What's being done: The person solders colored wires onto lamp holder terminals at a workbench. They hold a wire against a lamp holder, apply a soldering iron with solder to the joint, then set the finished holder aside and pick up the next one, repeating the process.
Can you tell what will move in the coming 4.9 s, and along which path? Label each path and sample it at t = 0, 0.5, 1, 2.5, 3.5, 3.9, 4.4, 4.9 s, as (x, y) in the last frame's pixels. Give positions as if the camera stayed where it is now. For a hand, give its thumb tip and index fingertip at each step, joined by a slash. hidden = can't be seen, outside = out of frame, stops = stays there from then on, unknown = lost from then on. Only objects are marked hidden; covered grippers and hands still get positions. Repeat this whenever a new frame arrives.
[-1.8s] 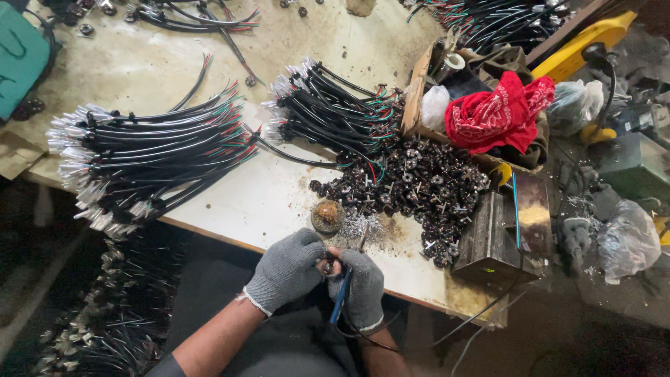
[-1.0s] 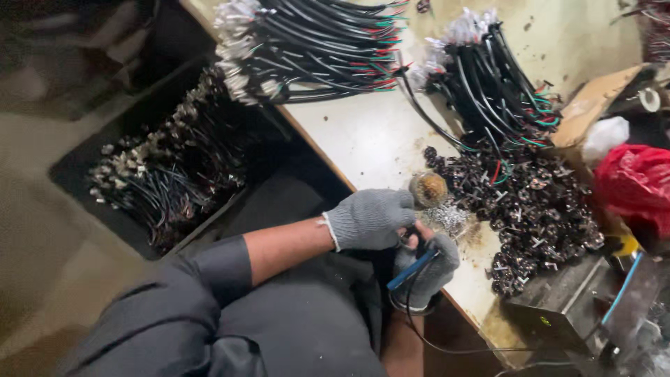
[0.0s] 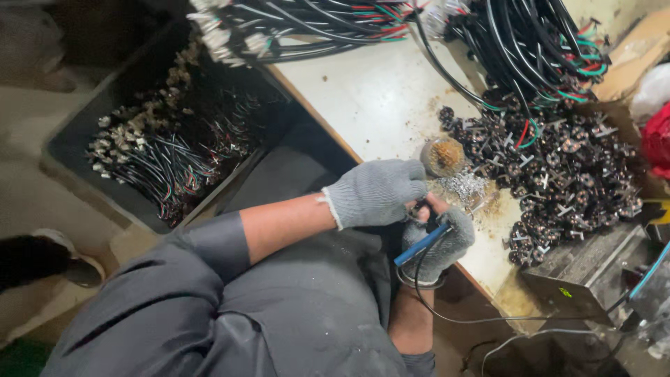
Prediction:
blue-handled soldering iron: (431, 239) (507, 237) (515, 250) (511, 233) (511, 219) (490, 213) (480, 212) (479, 210)
black cable with attached lamp holder: (416, 207) (443, 200) hidden hidden hidden hidden hidden hidden
small round black lamp holder: hidden hidden hidden (435, 204) (427, 200) (430, 194) stops
left hand: (414, 204)/(414, 196) (430, 198)/(425, 196) (600, 226)/(650, 178) (477, 206)/(469, 191) (470, 191)/(453, 181) (468, 184)/(450, 177) (457, 181)/(450, 175) (457, 163)/(451, 158)
right hand: (423, 202)/(429, 198) (499, 210)/(516, 208) (506, 220)/(518, 216) (482, 203)/(519, 215) (497, 195)/(502, 186) (471, 185)/(486, 183) (458, 183)/(472, 179) (457, 182)/(474, 177)

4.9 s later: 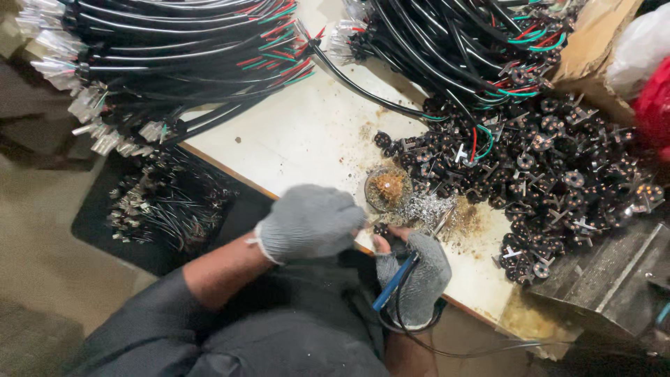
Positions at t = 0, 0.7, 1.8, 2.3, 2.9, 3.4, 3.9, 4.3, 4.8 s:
blue-handled soldering iron: (405, 268) (413, 264) (458, 290) (426, 291) (437, 269) (440, 267) (443, 266) (447, 266) (436, 270)
black cable with red and green wires: hidden (141, 202) (396, 264) (368, 287) (368, 263) (379, 250) (368, 246) (377, 239) (369, 251)
left hand: (357, 227)/(351, 220) (167, 145)/(156, 140) (392, 272)/(388, 263) (362, 299)/(357, 285) (373, 268)/(368, 269) (387, 259)/(382, 249) (387, 259)/(369, 246) (392, 247)/(384, 241) (378, 258)/(371, 245)
right hand: (378, 237)/(396, 228) (385, 235)/(405, 231) (410, 260)/(417, 260) (381, 284)/(407, 263) (386, 262)/(403, 254) (393, 251)/(397, 253) (397, 250)/(411, 250) (397, 253)/(406, 249) (390, 255)/(435, 247)

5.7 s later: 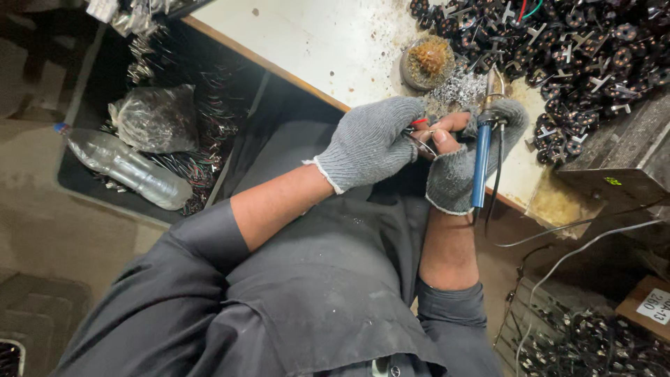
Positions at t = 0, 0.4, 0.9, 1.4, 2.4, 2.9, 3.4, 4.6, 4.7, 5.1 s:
blue-handled soldering iron: (485, 138) (491, 140) (492, 126) (508, 126) (517, 132) (509, 116) (492, 105) (499, 139) (497, 141) (488, 142)
small round black lamp holder: (417, 114) (417, 114) (417, 114) (417, 114) (417, 114) (417, 114) (421, 109) (432, 101) stops
black cable with red and green wires: (415, 132) (373, 152) (415, 111) (433, 115) (441, 112) (431, 21) (430, 22) (443, 87) stops
left hand: (424, 139)/(418, 121) (353, 130)/(350, 106) (417, 139)/(430, 91) (448, 126)/(454, 105) (446, 123)/(445, 108) (439, 35)/(439, 25) (443, 34)/(438, 26) (444, 99)/(450, 79) (445, 100)/(448, 79) (443, 98)/(443, 80)
right hand: (437, 135)/(481, 112) (442, 131)/(506, 106) (442, 125)/(494, 102) (460, 120)/(497, 107) (465, 118)/(514, 104) (472, 92)/(496, 88) (460, 79)/(481, 75) (475, 126)/(481, 113) (475, 124)/(478, 116) (466, 127)/(468, 118)

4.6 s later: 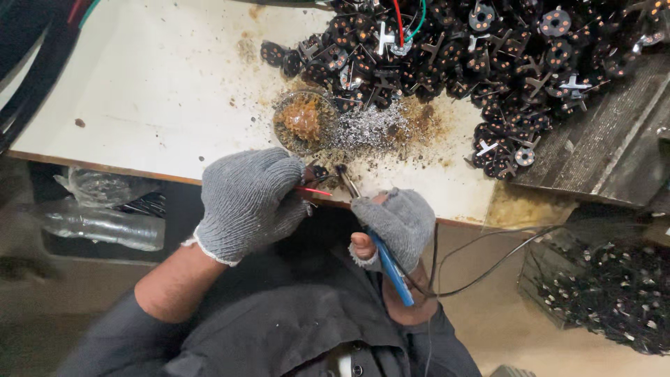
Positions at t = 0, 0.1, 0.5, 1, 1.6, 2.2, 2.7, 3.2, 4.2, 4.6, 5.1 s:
blue-handled soldering iron: (379, 243) (376, 246) (369, 243) (356, 241) (353, 243) (362, 248) (353, 242) (357, 245) (364, 248) (415, 228) (376, 204)
left hand: (308, 199)/(304, 179) (310, 199)/(302, 179) (307, 197)/(297, 180) (304, 195)/(292, 178) (304, 196)/(289, 184) stops
right hand: (346, 233)/(357, 205) (346, 230)/(354, 211) (340, 229)/(345, 213) (332, 229)/(332, 210) (332, 230)/(330, 212) (334, 237)/(338, 216) (333, 232)/(330, 217) (334, 233)/(336, 219) (340, 235)/(348, 221) (391, 244)/(422, 196) (323, 189)/(361, 168)

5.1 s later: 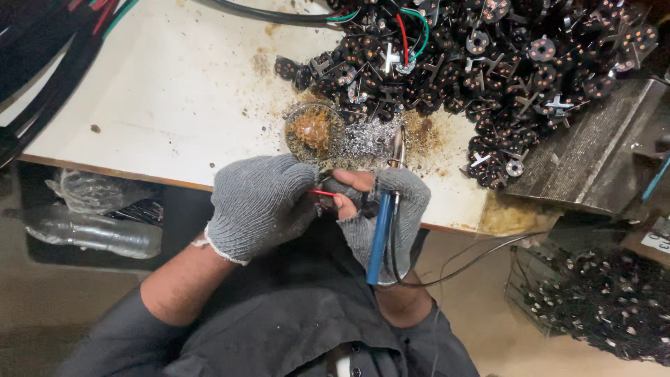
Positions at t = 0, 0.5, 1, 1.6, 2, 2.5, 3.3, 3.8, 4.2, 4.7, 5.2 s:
blue-handled soldering iron: (385, 209) (407, 221) (378, 205) (398, 228) (394, 235) (396, 239) (397, 233) (395, 225) (406, 232) (402, 235) (411, 212)
small round black lamp holder: (327, 181) (322, 180) (324, 182) (335, 201) (335, 193) (334, 199) (331, 196) (345, 181) (345, 184) (336, 184) (274, 97)
black cable with red and green wires: (313, 191) (311, 191) (314, 192) (324, 223) (325, 220) (323, 226) (322, 220) (322, 202) (326, 216) (319, 220) (264, 144)
left hand: (319, 202)/(303, 189) (313, 202)/(302, 188) (314, 203)/(299, 191) (321, 230)/(320, 211) (326, 230)/(325, 221) (330, 237)/(328, 223) (328, 231)/(324, 222) (332, 220)/(324, 213) (332, 230)/(333, 212) (333, 233)/(317, 227) (291, 146)/(268, 144)
right hand: (336, 195)/(373, 176) (352, 197)/(388, 182) (330, 195)/(351, 182) (343, 226)/(394, 207) (338, 231)/(386, 213) (342, 235)/(396, 217) (344, 229)/(396, 214) (341, 220)/(393, 206) (351, 225)/(359, 218) (345, 227)/(353, 222) (366, 188)/(417, 192)

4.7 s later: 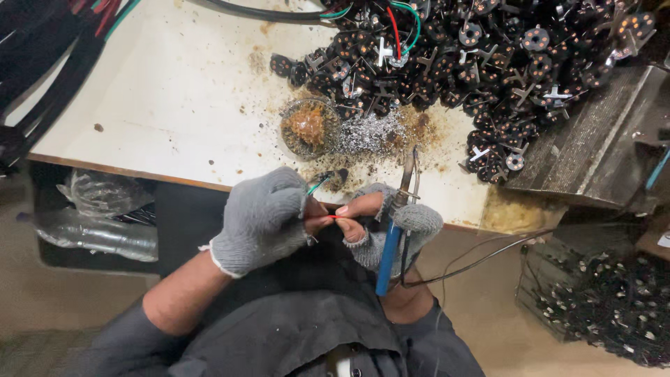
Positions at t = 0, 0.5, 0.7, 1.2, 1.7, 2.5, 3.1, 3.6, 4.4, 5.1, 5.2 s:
blue-handled soldering iron: (396, 226) (404, 201) (402, 196) (394, 200) (399, 227) (367, 195) (364, 193) (369, 203) (358, 236) stops
small round black lamp holder: (330, 176) (265, 88) (269, 83) (255, 103) (360, 206) (326, 173) stops
black cable with red and green wires: (313, 212) (256, 135) (260, 128) (253, 154) (318, 215) (313, 181) (313, 179) (311, 181) (310, 176) (307, 179) (307, 180)
left hand: (327, 225)/(311, 218) (283, 137)/(260, 135) (284, 131)/(266, 128) (283, 142)/(260, 148) (335, 229)/(320, 229) (311, 198)/(299, 182) (313, 192)/(301, 175) (314, 188)/(305, 179) (315, 180)/(302, 176) (316, 184)/(298, 180) (316, 184)/(298, 180)
right hand: (339, 218)/(347, 213) (359, 180)/(408, 181) (358, 177)/(403, 178) (351, 181)/(392, 176) (340, 218)/(355, 194) (326, 189)/(336, 172) (329, 182)/(336, 174) (331, 207)/(351, 189) (335, 231)/(335, 213) (342, 230)/(342, 213) (344, 229)/(343, 213)

